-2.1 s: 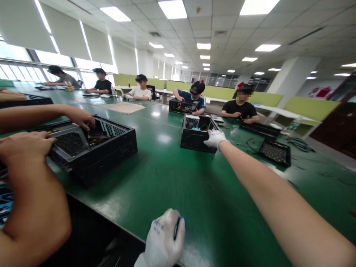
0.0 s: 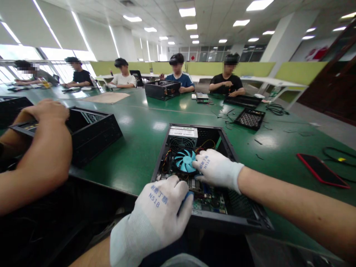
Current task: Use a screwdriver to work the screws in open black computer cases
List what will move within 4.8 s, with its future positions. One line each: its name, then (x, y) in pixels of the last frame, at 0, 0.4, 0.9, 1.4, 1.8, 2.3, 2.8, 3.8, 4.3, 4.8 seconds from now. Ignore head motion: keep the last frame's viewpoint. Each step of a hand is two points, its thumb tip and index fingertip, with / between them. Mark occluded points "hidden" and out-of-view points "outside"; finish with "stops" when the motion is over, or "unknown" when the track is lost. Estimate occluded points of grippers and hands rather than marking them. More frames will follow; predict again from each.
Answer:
turquoise CPU cooler fan: (186, 161) (188, 161) (188, 160) (198, 152) (206, 149) (207, 146) (211, 145) (207, 148) stops
right hand: (196, 178)/(198, 169) (197, 174)/(195, 173) (194, 174)/(193, 172) (200, 168)/(203, 166) (204, 157)/(209, 157) (206, 152)/(209, 152) (209, 148)/(216, 147) (202, 151)/(206, 147) (208, 147)/(203, 144) (197, 153)/(204, 145)

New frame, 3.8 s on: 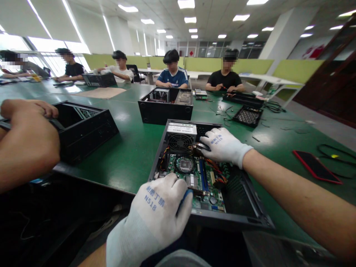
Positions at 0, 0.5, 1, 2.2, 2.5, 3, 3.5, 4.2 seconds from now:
right hand: (201, 149)/(205, 144) (206, 144)/(202, 141) (196, 150)/(203, 142) (193, 147)/(199, 140) (194, 146)/(198, 139) (195, 143)/(201, 138) (200, 148)/(207, 142) (201, 148)/(205, 141)

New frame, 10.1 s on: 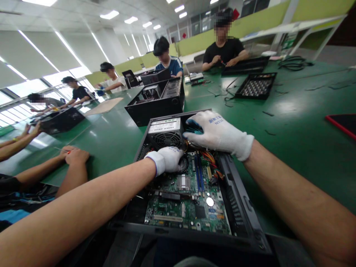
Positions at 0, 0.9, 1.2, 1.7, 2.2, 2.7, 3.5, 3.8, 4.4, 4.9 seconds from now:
open black computer case with green motherboard: (186, 184) (186, 184) (185, 176) (142, 166) (72, 152) stops
turquoise CPU cooler fan: (194, 129) (195, 139) (195, 139) (195, 139) (195, 139) (195, 139) hidden hidden hidden hidden
large open black computer case with blue motherboard: (156, 102) (156, 102) (156, 102) (156, 102) (156, 102) (156, 105) (162, 130) (169, 148) (193, 184) (191, 184)
left hand: (181, 168)/(181, 157) (184, 170)/(183, 156) (176, 162)/(171, 163) (137, 203)/(141, 191) (148, 179)/(153, 177) (147, 180)/(149, 177) (144, 179)/(146, 181) (128, 185)/(129, 177) (136, 247)/(130, 254) (141, 243)/(131, 253)
right hand: (184, 134)/(188, 123) (207, 137)/(214, 118) (221, 158)/(220, 135) (147, 149)/(150, 130) (107, 146)/(117, 135) (156, 109)/(160, 99) (163, 140)/(170, 131) (183, 176)/(187, 164) unknown

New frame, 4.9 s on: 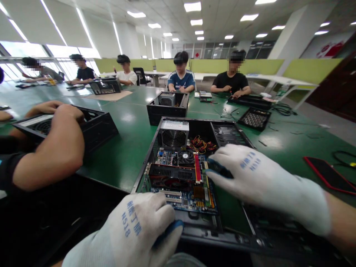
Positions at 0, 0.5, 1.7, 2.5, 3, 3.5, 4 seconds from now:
small black CPU cooler fan: (186, 157) (184, 156) (197, 142) (198, 143) stops
left hand: (177, 223)/(168, 230) (179, 222)/(169, 230) (188, 155)/(183, 157) (185, 167)/(186, 161) (183, 164)/(184, 161) (183, 168)/(185, 161) (184, 169)/(186, 162)
right hand: (206, 174)/(211, 167) (186, 167)/(186, 153) (200, 150)/(200, 141) (199, 152)/(198, 140) stops

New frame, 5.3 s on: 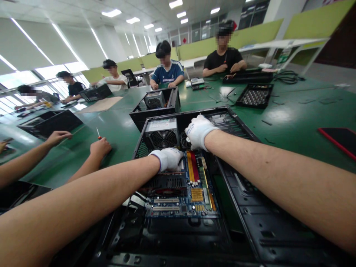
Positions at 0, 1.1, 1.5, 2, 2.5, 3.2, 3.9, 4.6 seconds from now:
large open black computer case with blue motherboard: (201, 190) (201, 185) (152, 188) (91, 172) (75, 145) stops
small black CPU cooler fan: (186, 140) (174, 146) (174, 146) (174, 146) (174, 146) hidden hidden hidden
open black computer case with dark blue fan: (156, 105) (156, 105) (156, 105) (156, 105) (154, 110) (158, 112) (171, 148) (182, 179)
right hand: (190, 149)/(190, 139) (252, 154)/(244, 141) (207, 160)/(204, 144) (122, 147)/(132, 138) (151, 125)/(156, 113) (155, 117)/(161, 110) (172, 173)/(187, 167) (211, 259)/(216, 246)

